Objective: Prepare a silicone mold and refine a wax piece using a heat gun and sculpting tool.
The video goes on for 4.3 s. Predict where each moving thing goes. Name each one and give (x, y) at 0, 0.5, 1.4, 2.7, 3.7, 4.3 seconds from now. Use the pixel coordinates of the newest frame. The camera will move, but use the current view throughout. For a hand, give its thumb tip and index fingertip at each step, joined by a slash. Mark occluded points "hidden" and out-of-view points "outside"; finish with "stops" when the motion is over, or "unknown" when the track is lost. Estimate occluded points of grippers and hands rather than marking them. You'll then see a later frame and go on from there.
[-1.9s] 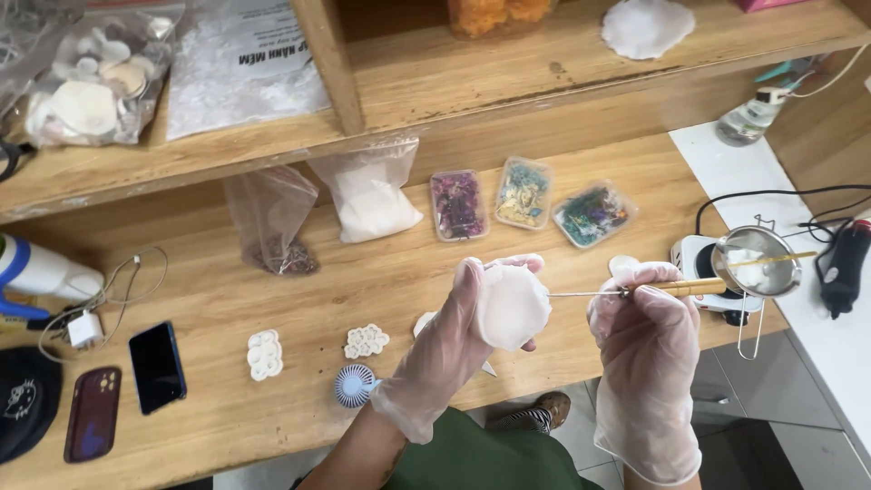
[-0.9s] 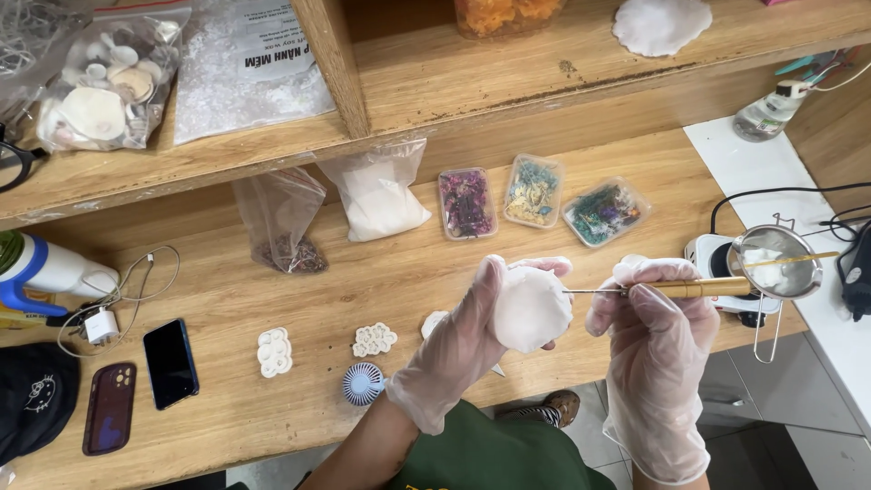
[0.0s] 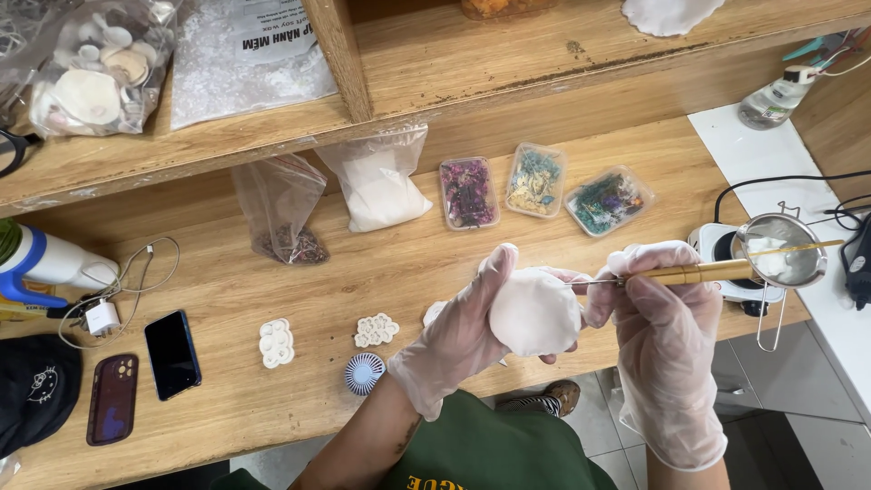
wooden-handled needle tool: (674, 275) (670, 272) (660, 265) (840, 369) hidden (622, 346)
round white silicone mold: (532, 313) (537, 314) (539, 317) hidden hidden (498, 315)
thin white wax sheet: (536, 312) (541, 312) (543, 315) hidden hidden (503, 315)
left hand: (495, 246)/(583, 287) (503, 244)/(583, 292) (514, 248)/(581, 295) (251, 221)/(422, 213) (427, 201)/(582, 251) (457, 262)/(528, 271)
right hand: (642, 279)/(635, 272) (641, 278)/(639, 271) (635, 273)/(628, 267) outside unknown

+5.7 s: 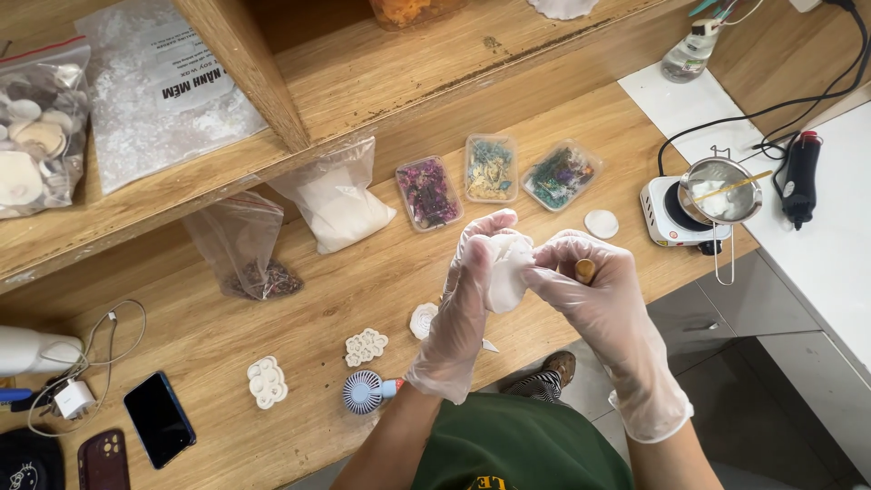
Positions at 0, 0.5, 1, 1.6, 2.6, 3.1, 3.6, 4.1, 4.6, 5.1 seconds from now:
wooden-handled needle tool: (585, 269) (586, 270) (579, 273) (663, 252) (627, 259) (611, 271) (592, 280) (583, 289) (562, 298) (576, 294)
round white silicone mold: (501, 275) (496, 273) (500, 273) (492, 268) (498, 261) stops
thin white wax sheet: (508, 269) (503, 269) (506, 269) (496, 265) (503, 259) (501, 257) (496, 258) (496, 259) (493, 258) (500, 258)
left hand: (472, 239)/(511, 219) (458, 229)/(512, 223) (459, 226)/(516, 227) (440, 218)/(509, 227) (452, 220)/(509, 221) (446, 230)/(503, 216) (456, 237)/(499, 219) (459, 240)/(498, 220) (452, 244)/(489, 218) (466, 254)/(500, 219)
right hand: (527, 270)/(531, 267) (522, 274)/(526, 266) (522, 281)/(526, 269) (717, 215)/(638, 235) (624, 228)/(593, 261) (617, 237)/(588, 269) (607, 249)/(579, 273) (603, 260)/(576, 282) (587, 266)/(552, 292) (603, 263)/(565, 289)

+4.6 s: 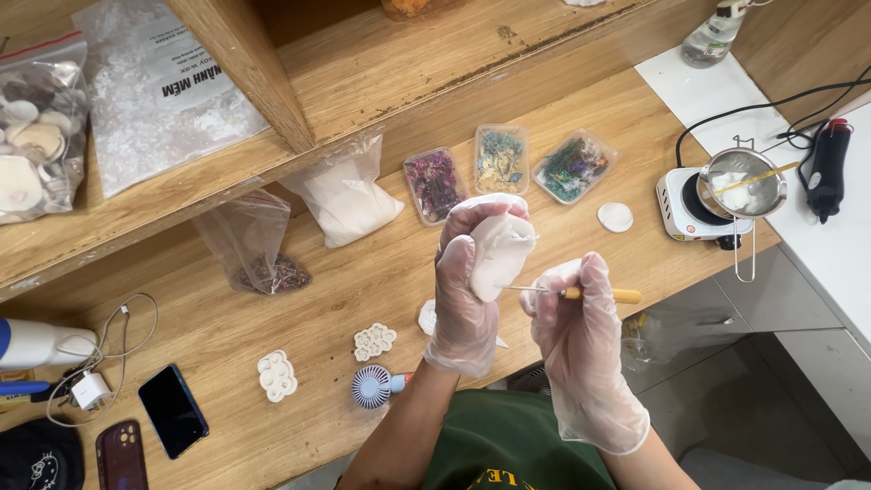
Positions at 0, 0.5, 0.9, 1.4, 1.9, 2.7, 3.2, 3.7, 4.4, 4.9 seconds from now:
wooden-handled needle tool: (574, 293) (589, 289) (580, 293) (574, 302) (568, 318) (581, 367) (566, 367) (564, 364) (552, 372) (545, 371)
round white silicone mold: (497, 256) (503, 257) (502, 257) (498, 255) (483, 250) (478, 244) (475, 242) (478, 239) stops
thin white wax sheet: (502, 253) (510, 254) (509, 254) (504, 252) (489, 247) (482, 241) stops
left hand: (459, 240)/(498, 211) (473, 251)/(510, 213) (471, 247)/(507, 213) (457, 247)/(498, 207) (434, 236)/(481, 203) (418, 226)/(466, 194) stops
right hand: (601, 259)/(564, 286) (619, 257)/(578, 284) (607, 262)/(571, 287) (599, 268)/(566, 298) (594, 289)/(559, 307) (562, 332)/(534, 332) (538, 333)/(518, 325) (532, 330)/(515, 319) (515, 327)/(510, 319) (509, 321)/(507, 313)

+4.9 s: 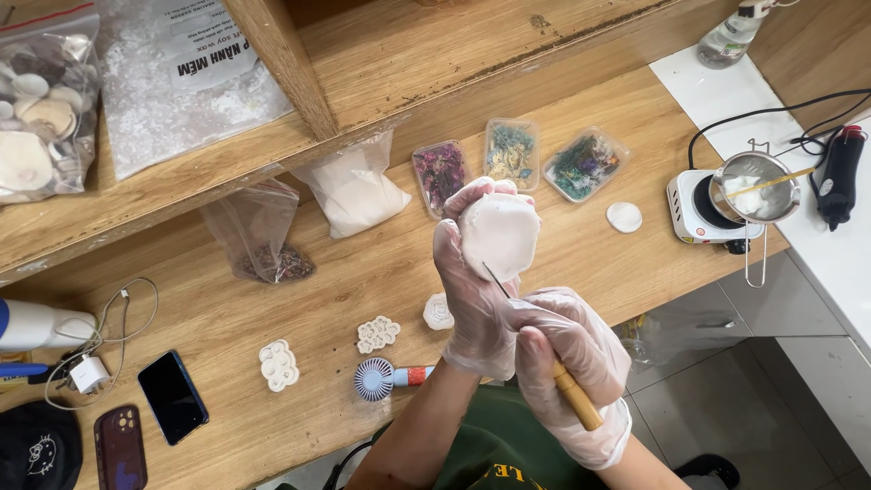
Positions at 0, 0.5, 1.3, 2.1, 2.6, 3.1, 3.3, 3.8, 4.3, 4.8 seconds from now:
wooden-handled needle tool: (562, 377) (561, 383) (647, 423) (598, 292) (604, 305) (733, 244) (758, 256) (776, 215) outside outside
round white silicone mold: (497, 238) (496, 239) (492, 234) (523, 264) (522, 269) (525, 258) (549, 298) (594, 248) stops
thin white wax sheet: (501, 235) (500, 235) (499, 231) (535, 254) (534, 261) (637, 250) (658, 260) (690, 234) (660, 180) (566, 158)
left hand: (438, 221)/(485, 191) (438, 222)/(486, 189) (437, 208)/(489, 189) (506, 213)/(545, 208) (503, 216)/(555, 212) (503, 224)/(533, 232) (555, 277)/(552, 277) (592, 220)/(607, 220) (655, 175)/(645, 172) (586, 160)/(566, 135)
right hand: (526, 324)/(524, 316) (524, 322)/(523, 313) (617, 336)/(600, 312) (552, 271)/(553, 236) (563, 282)/(561, 267) (659, 236)/(665, 230) (684, 245)/(683, 245) (721, 225)/(711, 220) (817, 79)/(765, 99) outside

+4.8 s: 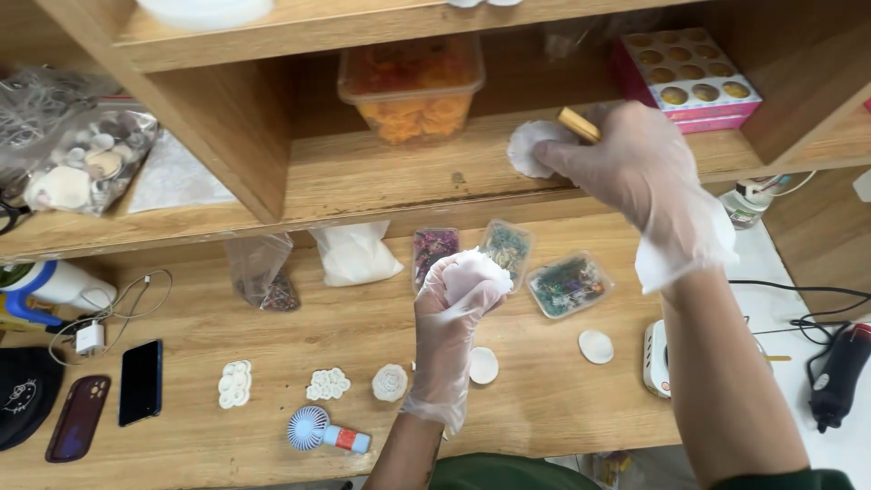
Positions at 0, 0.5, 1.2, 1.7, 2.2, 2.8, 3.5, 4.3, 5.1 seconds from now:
wooden-handled needle tool: (581, 127) (641, 252) (590, 305) (615, 274) (594, 293) (582, 344) (604, 368) (620, 441) (598, 365)
thin white wax sheet: (475, 276) (521, 297) (521, 297) (528, 321) (513, 291) (519, 296) (531, 325) (524, 382) (540, 307)
thin white wax sheet: (539, 148) (589, 281) (557, 334) (570, 297) (543, 316) (542, 295) (556, 331) (574, 370) (561, 311)
left hand: (489, 282)/(482, 258) (510, 285)/(531, 275) (532, 308)/(532, 287) (516, 307)/(518, 288) (517, 304)/(517, 291) (511, 296)/(500, 273) (539, 330)/(524, 306) (524, 353)/(490, 339) (541, 324)/(518, 288)
right hand: (540, 150)/(579, 140) (594, 267)/(586, 253) (556, 327)/(545, 304) (571, 286)/(583, 277) (552, 302)/(548, 305) (546, 328)/(548, 318) (548, 333)/(561, 309) (592, 355)/(598, 329) (547, 329)/(552, 317)

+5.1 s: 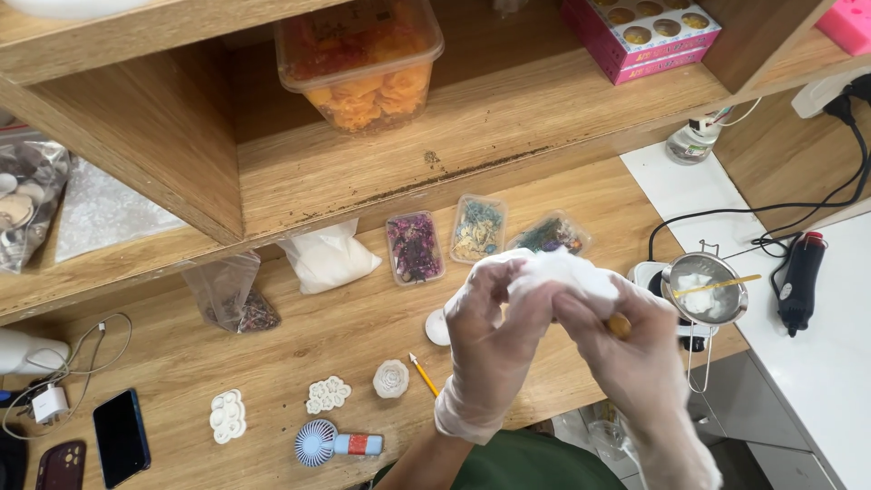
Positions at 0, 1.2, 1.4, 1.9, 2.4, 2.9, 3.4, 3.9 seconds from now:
wooden-handled needle tool: (618, 325) (571, 288) (571, 269) (543, 274) (564, 256) (641, 203) (606, 140) (704, 339)
thin white wax sheet: (550, 278) (516, 272) (512, 264) (503, 298) (522, 272) (423, 145) (533, 138) (531, 323)
thin white wax sheet: (576, 279) (536, 266) (532, 258) (512, 314) (535, 283) (439, 132) (550, 128) (538, 323)
left hand: (558, 296)/(526, 263) (520, 285)/(517, 275) (518, 290)/(504, 274) (518, 289)/(506, 292) (534, 265)/(524, 258) (417, 143)/(424, 109) (561, 142)/(544, 120) (536, 321)/(539, 310)
right hand: (560, 299)/(559, 284) (530, 285)/(525, 289) (527, 278)/(522, 288) (518, 291)/(526, 297) (537, 275)/(542, 288) (595, 202)/(571, 220) (559, 155)/(565, 156) (672, 326)/(652, 327)

